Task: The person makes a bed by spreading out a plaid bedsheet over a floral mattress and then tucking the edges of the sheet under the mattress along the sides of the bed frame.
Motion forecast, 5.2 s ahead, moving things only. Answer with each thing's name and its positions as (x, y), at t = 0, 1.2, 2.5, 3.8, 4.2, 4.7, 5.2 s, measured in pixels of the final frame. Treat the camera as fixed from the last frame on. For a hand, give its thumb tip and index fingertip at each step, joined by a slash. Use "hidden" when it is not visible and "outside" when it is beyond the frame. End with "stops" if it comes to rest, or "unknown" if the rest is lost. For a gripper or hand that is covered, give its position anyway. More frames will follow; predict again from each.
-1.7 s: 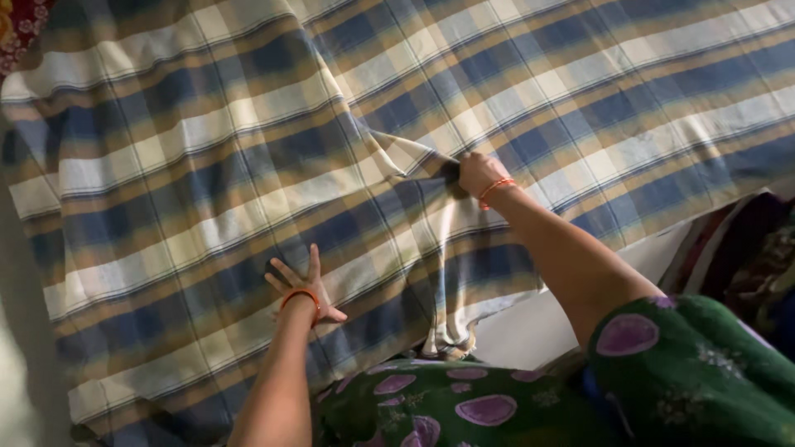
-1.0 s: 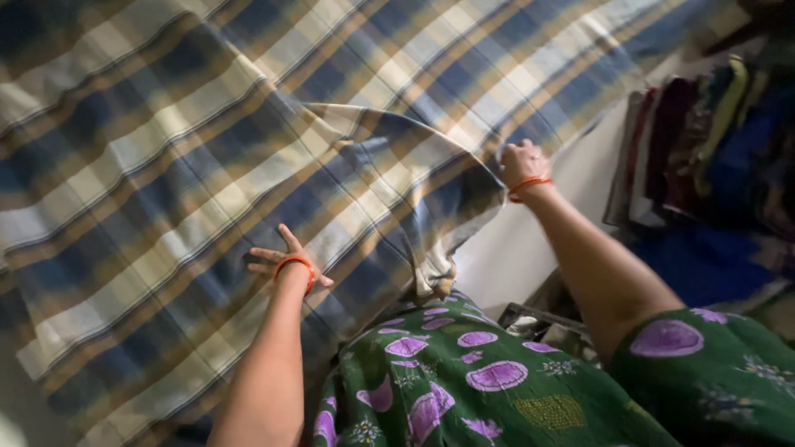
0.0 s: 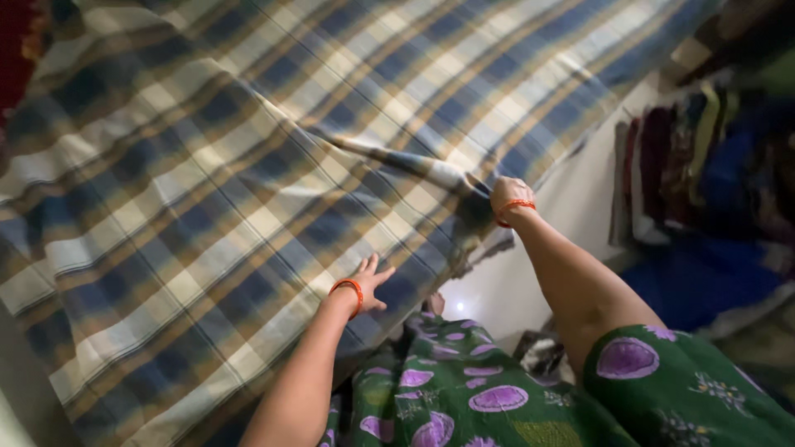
blue, tan and cream plaid bedsheet: (317, 155) (301, 145) (313, 138) (317, 122) (310, 119) (307, 123) (325, 133)
left hand: (383, 309)/(394, 266) (333, 210)/(331, 208) (309, 218)/(270, 180) (353, 260)/(345, 224) (362, 259)/(354, 227) (347, 258)/(341, 239) (380, 259)/(366, 232)
right hand: (499, 197)/(502, 197) (351, 103)/(351, 100) (383, 111)/(369, 96) (476, 165)/(476, 153) (448, 199)/(450, 173) (443, 191)/(451, 175) (455, 163)/(464, 155)

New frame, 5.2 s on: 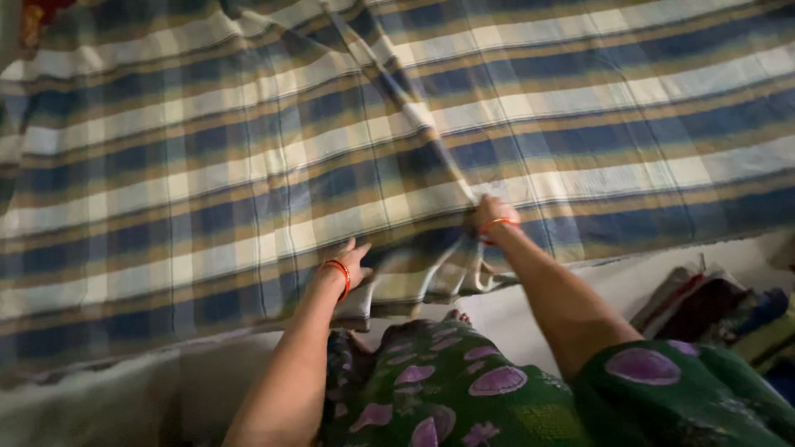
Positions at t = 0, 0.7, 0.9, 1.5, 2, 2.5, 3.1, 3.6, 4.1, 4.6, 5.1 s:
blue, tan and cream plaid bedsheet: (373, 143) (382, 162) (371, 164) (367, 170) (397, 149) (418, 143) (412, 149) (426, 158) (445, 144) (435, 140) (451, 139)
left hand: (372, 271)/(370, 241) (364, 281)/(371, 258) (372, 282)/(375, 263) (350, 281)/(373, 266) (369, 285)/(373, 269) (384, 299)/(388, 274) (380, 299)/(389, 277) (482, 257)/(500, 231) (475, 259)/(482, 246) (502, 244)/(509, 225) (485, 237)/(487, 202)
right hand: (475, 215)/(486, 212) (454, 274)/(454, 253) (465, 283)/(449, 251) (471, 257)/(473, 255) (453, 287)/(431, 267) (504, 234)/(501, 225) (550, 208)/(570, 207) (571, 203)/(568, 218) (607, 213)/(609, 214) (582, 231)/(584, 221) (603, 170)/(606, 169)

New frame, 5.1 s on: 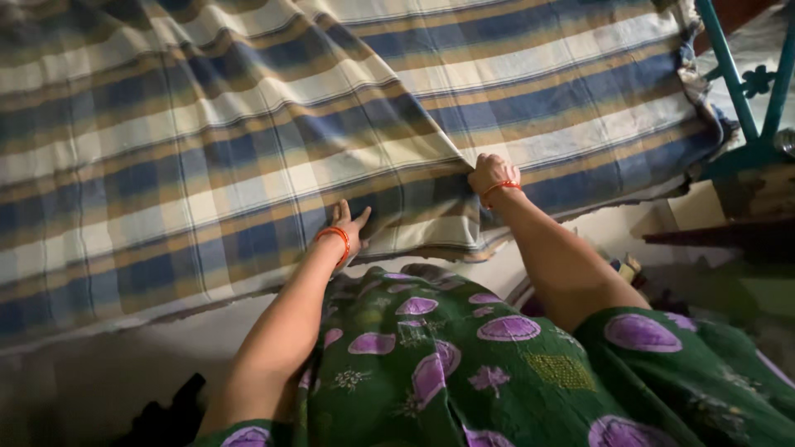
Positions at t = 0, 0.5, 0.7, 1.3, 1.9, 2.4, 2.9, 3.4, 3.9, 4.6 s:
blue, tan and cream plaid bedsheet: (323, 143) (347, 142) (353, 144) (359, 142) (355, 139) (357, 126) (355, 127) (376, 128) (373, 117) (376, 132)
left hand: (365, 246)/(368, 208) (349, 234)/(363, 215) (352, 230)/(363, 214) (331, 239)/(351, 223) (411, 230)/(420, 210) (393, 242)/(415, 224) (401, 247)/(415, 230) (428, 256)/(414, 250) (434, 228)/(431, 230) (454, 228)/(432, 225)
right hand: (474, 175)/(478, 173) (457, 225)/(466, 189) (439, 252)/(432, 240) (485, 272)/(481, 265) (493, 177)/(497, 169) (525, 164)/(548, 150) (592, 201)/(594, 184) (599, 181)/(606, 183) (576, 150)/(580, 148) (557, 121)/(567, 109)

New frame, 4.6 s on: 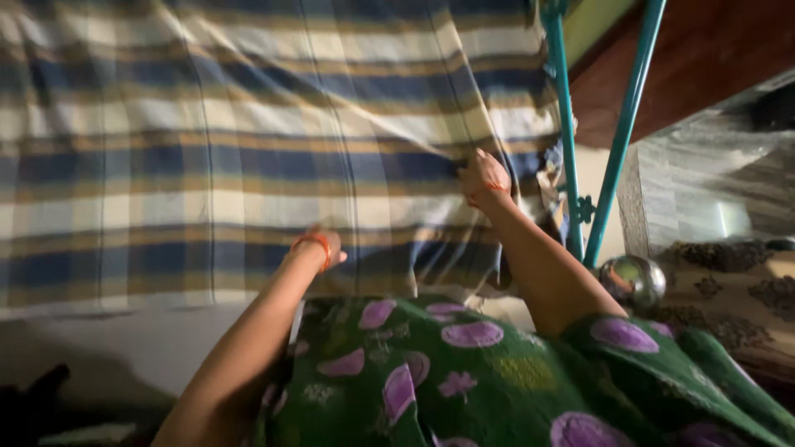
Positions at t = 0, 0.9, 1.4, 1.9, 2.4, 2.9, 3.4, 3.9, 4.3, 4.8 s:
blue, tan and cream plaid bedsheet: (273, 149) (304, 156) (307, 157) (306, 149) (341, 129) (331, 90) (318, 75) (315, 68) (301, 78) (309, 58)
left hand: (346, 261)/(328, 254) (371, 233)/(379, 216) (395, 260)/(414, 238) (391, 264)/(416, 242) (402, 272)/(425, 258) (419, 270)/(422, 264) (432, 180)/(441, 165) (402, 192)/(415, 180) (389, 146)/(393, 141) (392, 135)/(401, 125)
right hand: (459, 174)/(471, 164) (481, 214)/(494, 214) (494, 219)/(520, 206) (546, 232)/(555, 227) (547, 222)/(571, 215) (542, 212)/(547, 208) (506, 159)/(511, 150) (457, 143)/(472, 139) (508, 151)/(513, 144) (496, 106)/(496, 99)

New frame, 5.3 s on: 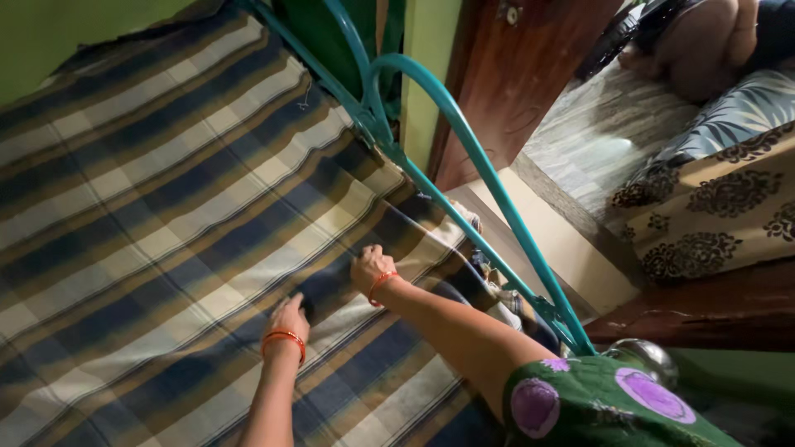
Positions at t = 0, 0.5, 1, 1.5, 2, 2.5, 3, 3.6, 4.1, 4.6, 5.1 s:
blue, tan and cream plaid bedsheet: (217, 248) (202, 266) (202, 320) (174, 355) (168, 364) (182, 357) (189, 349) (233, 316) (223, 332) (228, 343) (252, 325)
left hand: (300, 318)/(300, 305) (292, 312)/(293, 284) (295, 321)/(286, 286) (289, 349)/(286, 327) (299, 365)/(242, 319) (301, 368)/(238, 323) (308, 365)/(244, 320) (311, 309)/(282, 308) (390, 357)/(387, 338) (407, 361)/(403, 339) outside/(421, 435)
right hand: (362, 280)/(364, 264) (332, 288)/(324, 275) (320, 268)/(316, 260) (323, 245)/(326, 236) (336, 228)/(339, 218) (334, 215)/(344, 198) (344, 203)/(352, 185) (415, 296)/(412, 274) (427, 368)/(402, 345) (449, 344)/(443, 323) (491, 389)/(485, 370)

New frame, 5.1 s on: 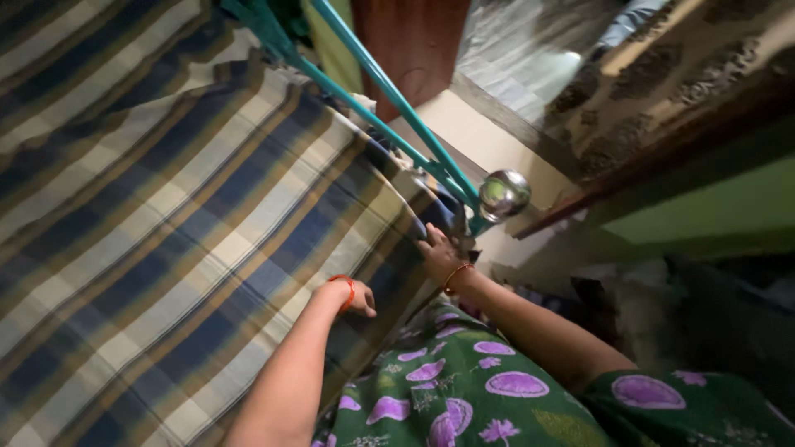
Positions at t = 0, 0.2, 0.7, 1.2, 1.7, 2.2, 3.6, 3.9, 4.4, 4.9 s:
blue, tan and cream plaid bedsheet: (186, 217) (199, 214) (222, 242) (225, 235) (225, 216) (212, 204) (228, 213) (228, 217) (232, 212) (234, 201)
left hand: (371, 316)/(371, 304) (390, 356)/(395, 349) (406, 238)/(410, 233) (394, 240)/(403, 227) (386, 213)/(390, 209) (383, 185)/(387, 181) (361, 195)/(380, 170) (346, 172)/(367, 171) (335, 164)/(356, 156) (333, 158)/(350, 151)
right hand: (424, 252)/(418, 238) (441, 261)/(438, 254) (460, 273)/(465, 262) (446, 274)/(454, 273) (461, 252)/(462, 256) (459, 257)/(453, 251) (489, 245)/(488, 225) (490, 240)/(492, 226) (466, 263)/(468, 241) (467, 254)/(470, 249)

